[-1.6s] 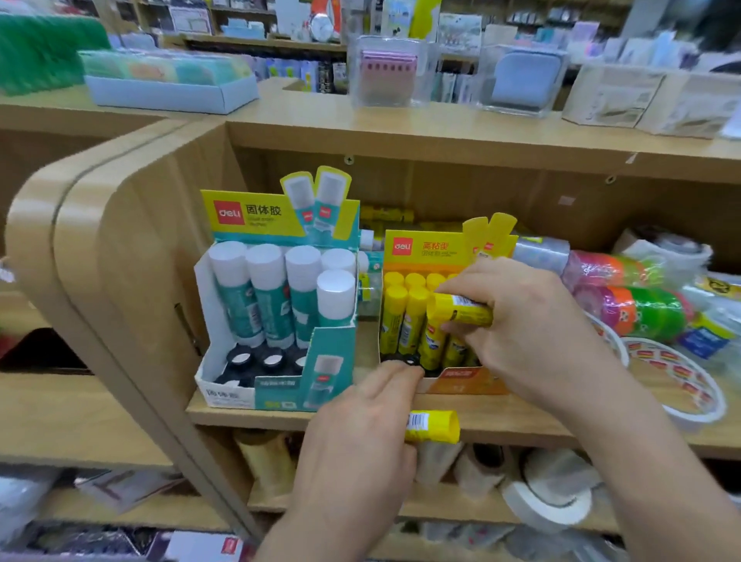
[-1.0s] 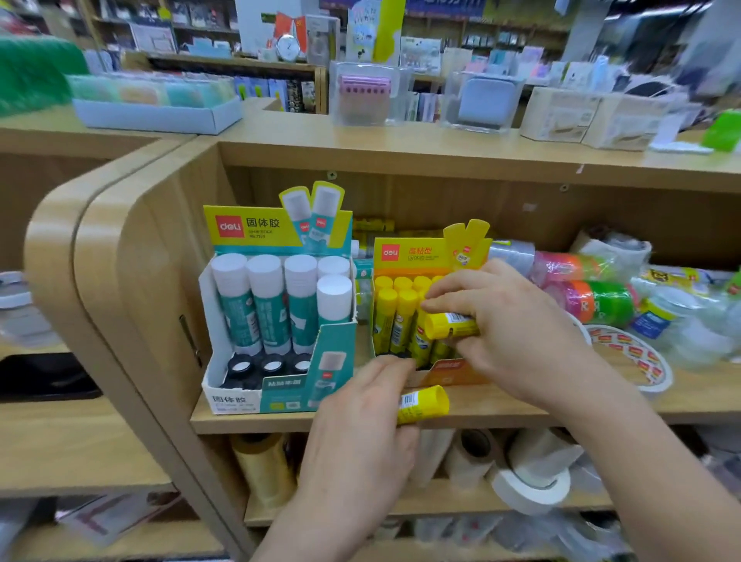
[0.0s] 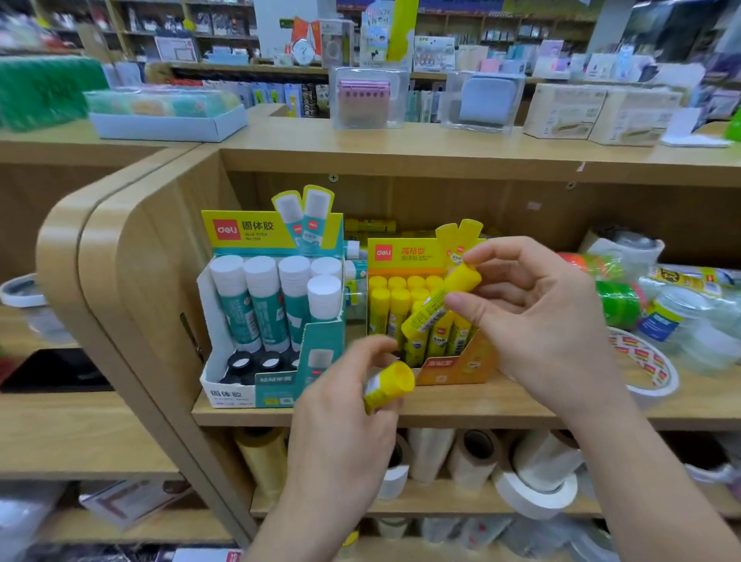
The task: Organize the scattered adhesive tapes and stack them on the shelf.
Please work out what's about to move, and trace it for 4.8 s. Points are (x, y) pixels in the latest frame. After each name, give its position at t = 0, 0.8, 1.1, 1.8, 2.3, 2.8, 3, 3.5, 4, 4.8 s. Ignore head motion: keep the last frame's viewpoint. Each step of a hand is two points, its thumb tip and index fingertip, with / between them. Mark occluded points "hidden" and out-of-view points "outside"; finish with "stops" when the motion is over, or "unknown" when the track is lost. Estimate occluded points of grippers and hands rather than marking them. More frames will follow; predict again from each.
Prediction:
yellow glue stick: (440, 301) (398, 325) (399, 328) (406, 331) (406, 331) (406, 331) (406, 331) (406, 331) (406, 331) hidden
yellow glue stick: (387, 386) (390, 409) (392, 411) (407, 371) (385, 320) (383, 329) (385, 332) (384, 336) (406, 336) hidden
left hand: (398, 375)/(405, 344) (375, 421)/(403, 378) (377, 425)/(402, 373) (433, 379)/(421, 333) (373, 304)/(385, 277) (381, 332)/(387, 312) (392, 328)/(381, 313) (352, 328)/(369, 321) (360, 348)/(371, 328) (484, 329)/(496, 315)
right hand: (441, 302)/(460, 263) (403, 330)/(401, 307) (409, 325)/(407, 317) (419, 359)/(411, 333) (455, 302)/(448, 293) (428, 325)/(410, 308) (434, 325)/(415, 307) (461, 308)/(450, 297) (474, 348)/(481, 329) (565, 342)/(552, 320)

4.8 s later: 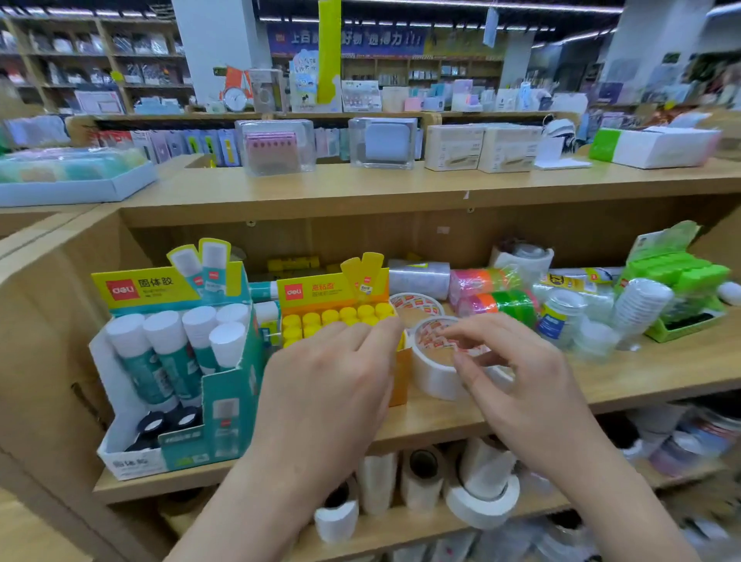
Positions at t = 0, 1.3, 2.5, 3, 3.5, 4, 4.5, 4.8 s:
teal glue stick with white cap: hidden (727, 277) outside (695, 276) (637, 293) (457, 308) (97, 327) (163, 365)
green glue stick display box: (674, 290) (696, 275) (737, 271) stops
left hand: (378, 355)/(387, 340) (688, 318)/(690, 320) (697, 283)/(689, 268) (690, 292)/(687, 266) (665, 350)/(632, 275) (477, 343)/(452, 267) (140, 349)/(6, 217) (190, 372)/(153, 304)
right hand: (455, 355)/(439, 337) (739, 301)/(724, 294) outside (731, 263)/(700, 247) (694, 256)/(673, 232) (475, 268)/(453, 246) (227, 384)/(165, 332) (228, 384)/(201, 369)

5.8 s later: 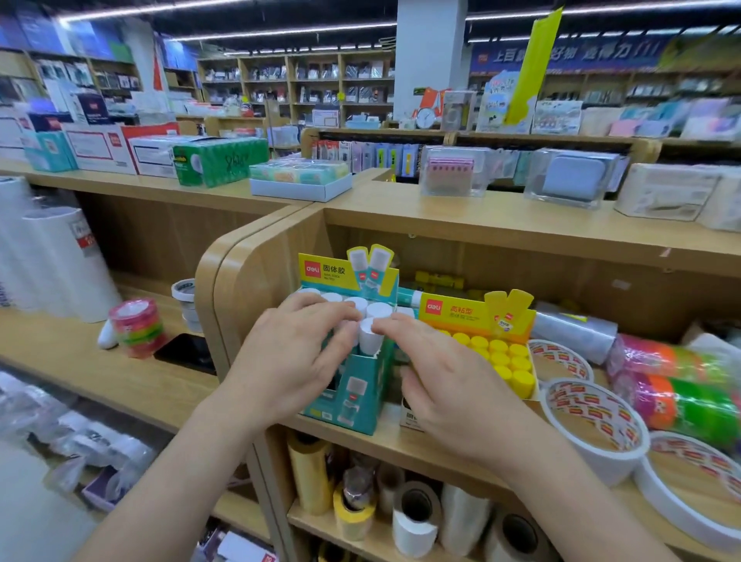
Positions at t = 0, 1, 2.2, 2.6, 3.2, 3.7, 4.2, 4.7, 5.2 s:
wide stack of clear tape rolls: (574, 331) (574, 331) (613, 339) (608, 342) outside outside outside outside outside
thin white double-sided tape roll: (695, 489) (695, 489) (695, 489) (695, 489) (695, 489) outside outside outside outside
neon tape pack, pink, orange and dark green: (680, 407) (680, 407) (680, 407) (680, 407) (680, 407) (680, 407) (680, 407) (680, 407) (737, 442)
left hand: (352, 323)/(360, 312) (644, 461)/(666, 383) (608, 341)/(597, 308) (597, 345)/(606, 311) outside outside outside outside outside/(732, 399)
right hand: (397, 365)/(367, 319) (663, 489)/(656, 393) (701, 390)/(664, 339) (693, 390)/(665, 351) outside outside outside outside outside/(700, 341)

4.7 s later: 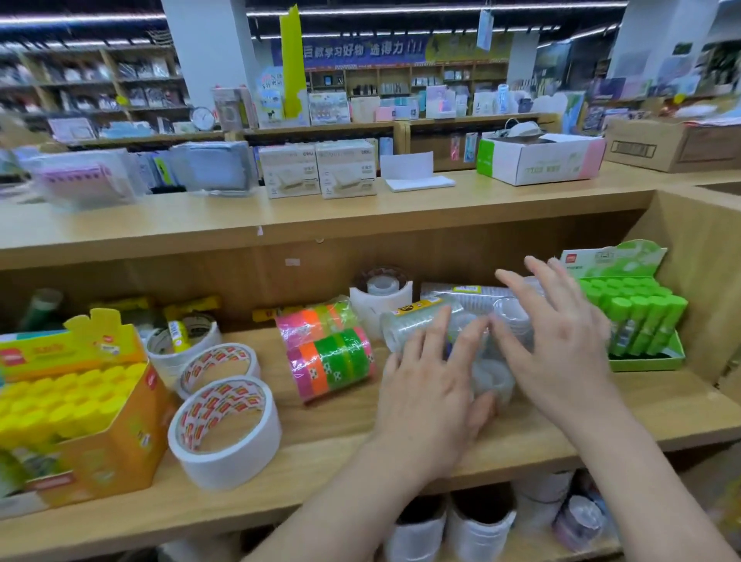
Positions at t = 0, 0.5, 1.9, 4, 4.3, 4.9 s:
thin white double-sided tape roll: (389, 396) (416, 404) stops
neon tape pack, pink, orange and dark green: (331, 362) (356, 379) (348, 395) stops
neon tape pack, pink, orange and lime: (317, 322) (314, 330) (330, 343) stops
yellow glue stick: hidden hidden (245, 282) hidden outside outside
yellow glue stick: hidden hidden hidden hidden (91, 383) (124, 400)
green glue stick: hidden hidden hidden hidden (119, 484) (119, 465)
left hand: (494, 389)/(483, 319) (346, 385)/(330, 347) (228, 312)/(216, 290) unknown
right hand: (494, 318)/(498, 279) (338, 325)/(313, 303) (301, 291)/(274, 279) unknown

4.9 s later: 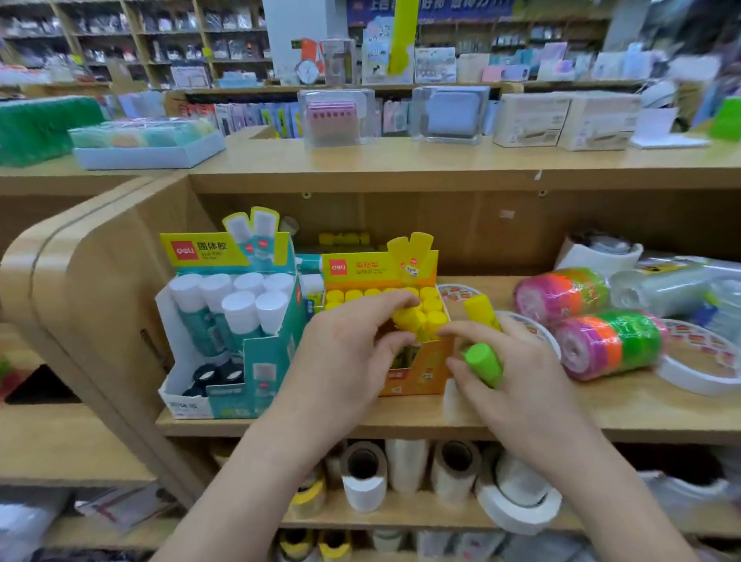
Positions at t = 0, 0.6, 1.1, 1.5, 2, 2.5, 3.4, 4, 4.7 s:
yellow glue stick: (408, 322) (435, 326) (447, 324) (447, 322) (447, 329) (447, 329) (447, 329) (447, 329) hidden
yellow glue stick: (480, 312) (493, 306) (495, 306) (496, 307) (494, 306) (412, 276) (418, 327) (421, 333) (426, 343)
green glue stick: hidden hidden hidden hidden (486, 358) (498, 354) hidden hidden (465, 375)
green glue stick: (484, 365) (495, 361) (498, 355) (498, 360) (513, 383) (530, 388) (479, 361) (507, 370) (514, 375)
left hand: (412, 331)/(419, 295) (419, 345)/(437, 310) (433, 328)/(447, 312) (430, 328)/(448, 320) (414, 300)/(448, 297) (399, 256)/(403, 228) (426, 342)/(428, 313) (396, 367)/(432, 318) (457, 406)/(441, 373)
right hand: (448, 363)/(432, 331) (458, 357)/(443, 311) (460, 351)/(444, 308) (466, 357)/(446, 317) (456, 365)/(445, 330) (463, 364)/(448, 307) (456, 369)/(432, 320) (461, 325)/(464, 348) (485, 323)/(459, 327)

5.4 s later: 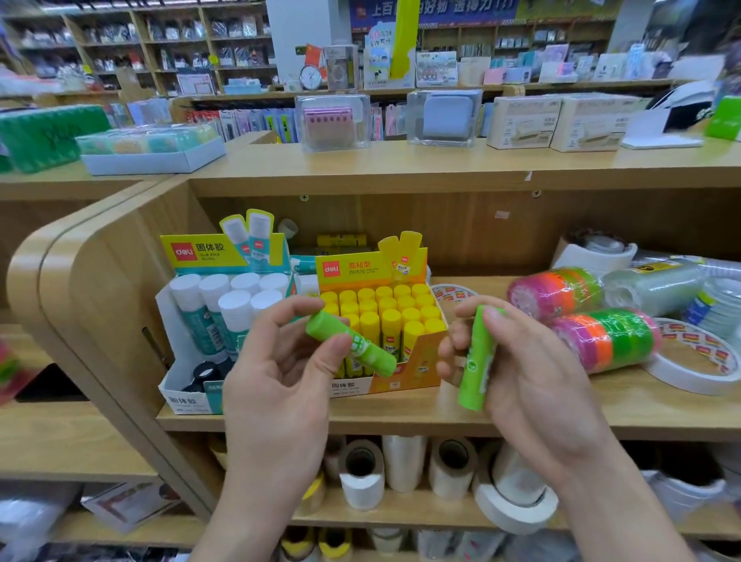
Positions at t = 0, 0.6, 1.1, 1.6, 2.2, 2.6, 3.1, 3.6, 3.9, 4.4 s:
green glue stick: (351, 343) (163, 367) (475, 317) outside outside outside outside outside outside outside
green glue stick: (478, 357) (332, 304) (584, 335) outside outside outside outside stops
left hand: (350, 342)/(329, 306) (192, 334)/(214, 329) (505, 319)/(521, 301) outside outside outside outside outside outside outside
right hand: (478, 312)/(448, 319) (355, 309)/(346, 282) (608, 280)/(558, 270) outside outside outside outside outside outside outside

